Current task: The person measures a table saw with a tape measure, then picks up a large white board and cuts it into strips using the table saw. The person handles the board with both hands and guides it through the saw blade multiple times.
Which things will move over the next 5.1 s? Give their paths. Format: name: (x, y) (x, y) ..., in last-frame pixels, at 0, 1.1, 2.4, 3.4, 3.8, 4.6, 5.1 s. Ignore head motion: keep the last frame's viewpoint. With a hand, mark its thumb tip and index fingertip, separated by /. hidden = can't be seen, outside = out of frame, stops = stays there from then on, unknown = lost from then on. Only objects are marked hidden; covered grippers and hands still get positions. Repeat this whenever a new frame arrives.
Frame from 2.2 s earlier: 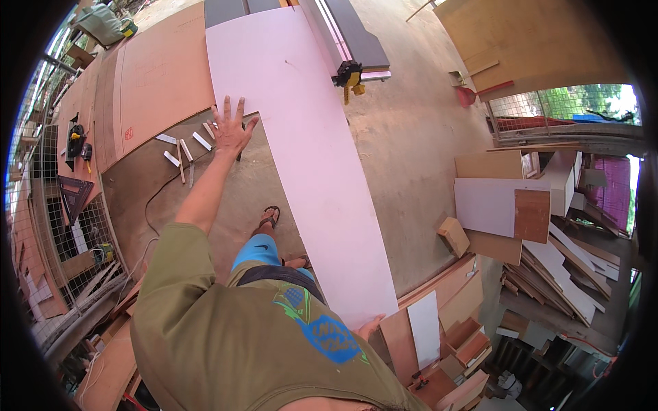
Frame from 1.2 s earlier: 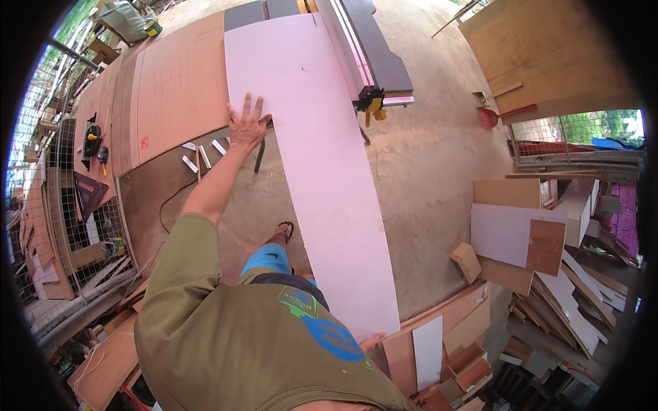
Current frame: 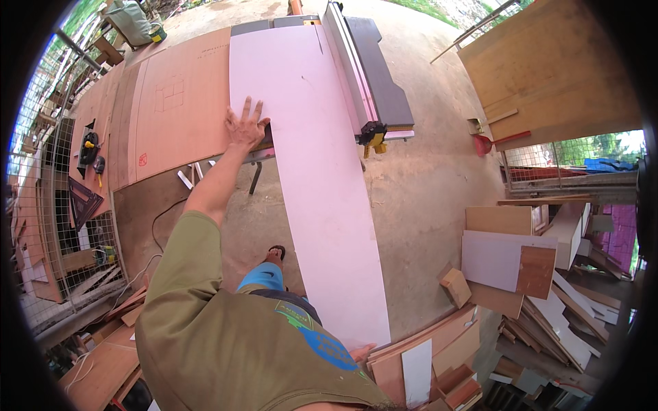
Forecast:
large white notched board: (321, 156) (315, 131) (310, 115) (308, 100) (306, 95) (305, 85) (303, 81)
left hand: (268, 120)/(260, 104) (263, 98)/(258, 82) (261, 81)/(256, 66) (259, 69)/(255, 56) (259, 65)/(254, 52) (259, 57)/(253, 46) (257, 55)/(253, 43)
right hand: (381, 342)/(376, 345) (376, 327)/(371, 330) (374, 317)/(366, 319) (369, 305)/(358, 305) (369, 299)/(356, 299) (369, 289)/(357, 291) (369, 282)/(360, 288)

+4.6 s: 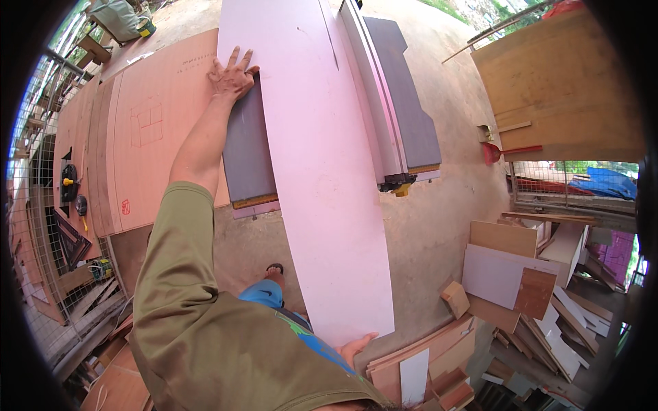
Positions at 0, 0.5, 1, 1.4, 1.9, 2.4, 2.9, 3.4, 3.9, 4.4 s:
right hand: (379, 334)/(365, 330) (380, 331)/(369, 328) (380, 328)/(366, 324) (377, 327)/(364, 322) (376, 322)/(363, 307) (374, 315)/(360, 295) (374, 317)/(357, 297) (375, 315)/(359, 297) (377, 315)/(358, 299) (411, 281)/(422, 281)

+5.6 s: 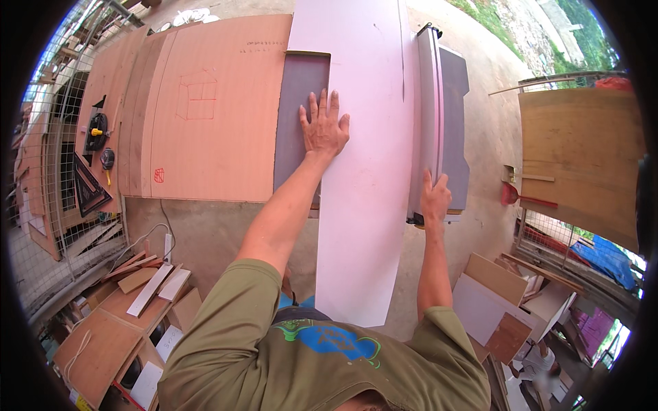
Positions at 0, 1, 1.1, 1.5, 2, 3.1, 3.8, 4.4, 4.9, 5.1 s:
large white notched board: hidden hidden hidden (374, 91) (373, 85) (374, 71) (373, 65) (372, 65) (373, 60) (372, 57)
right hand: (426, 170)/(436, 183) (428, 174)/(437, 185) (428, 174)/(437, 185) (428, 175)/(437, 186) (429, 177)/(437, 189) (430, 180)/(436, 192) (435, 181)/(435, 192) (438, 185)/(434, 191) stops

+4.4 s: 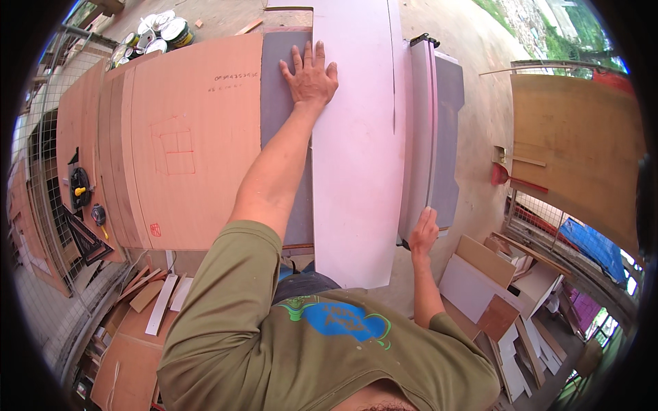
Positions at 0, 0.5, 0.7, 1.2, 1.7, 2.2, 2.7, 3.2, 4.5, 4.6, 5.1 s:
large white notched board: (359, 82) (360, 76) (359, 72) (359, 65) (358, 61) (354, 37) (365, 37) (360, 71) (371, 161) (369, 153) (369, 133)
left hand: (332, 65)/(318, 43) (332, 59)/(318, 38) (331, 55)/(318, 35) (331, 50)/(317, 29) (331, 48)/(317, 28) (337, 46)/(322, 27) (337, 46)/(323, 27) (330, 141)/(320, 117) (337, 263)/(314, 250) (331, 261)/(314, 249) (325, 257)/(319, 245)
right hand: (427, 210)/(423, 213) (427, 210)/(422, 214) (427, 211)/(422, 214) (426, 211)/(422, 215) (425, 210)/(421, 214) (415, 209)/(425, 203) (428, 199)/(426, 202) (421, 186)/(420, 189) (425, 181)/(426, 180) stops

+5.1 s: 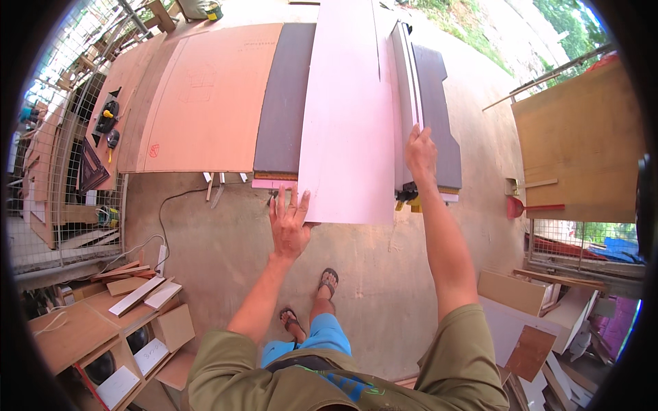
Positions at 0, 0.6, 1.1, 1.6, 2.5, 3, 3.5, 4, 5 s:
large white notched board: (353, 68) (352, 68) (350, 64) (350, 60) (353, 68) (351, 59) (346, 57) (346, 52) (347, 45)
left hand: (314, 219)/(307, 191) (313, 217)/(309, 188) (313, 210)/(310, 182) (305, 209)/(310, 178) (316, 207)/(309, 176) (312, 197)/(306, 166) (311, 195)/(306, 161) (303, 186)/(308, 153) (310, 172)/(309, 136)
right hand: (417, 126)/(420, 136) (417, 127)/(421, 139) (419, 127)/(422, 138) (418, 127)/(422, 138) (383, 168)/(399, 138) (381, 205)/(390, 163) (382, 201)/(394, 163) (383, 191)/(398, 160) (398, 170)/(396, 149)

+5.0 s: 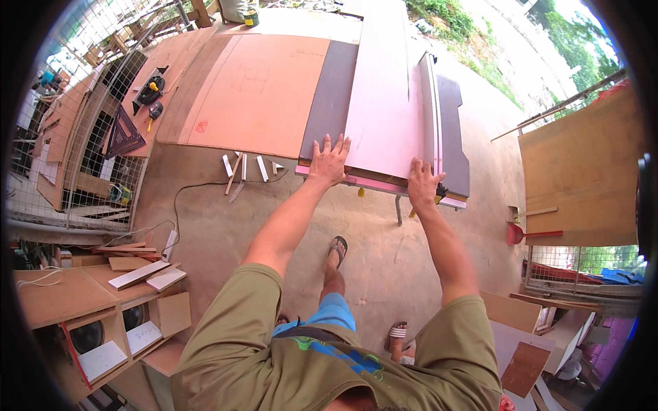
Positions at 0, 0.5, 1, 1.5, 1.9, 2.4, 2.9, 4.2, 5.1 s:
large white notched board: (386, 67) (379, 48) (380, 60) (393, 62) (392, 60) (387, 56) (384, 53) (383, 44) (385, 43)
left hand: (342, 169)/(346, 138) (361, 169)/(349, 138) (358, 167)/(349, 139) (349, 169)/(345, 138) unknown
right hand: (416, 177)/(416, 159) (404, 179)/(417, 162) (375, 173)/(377, 152) (347, 143)/(351, 132) (349, 142)/(351, 132) (350, 141)/(352, 130) (351, 139)/(354, 129) (353, 127)/(356, 116) (353, 119)/(356, 110)

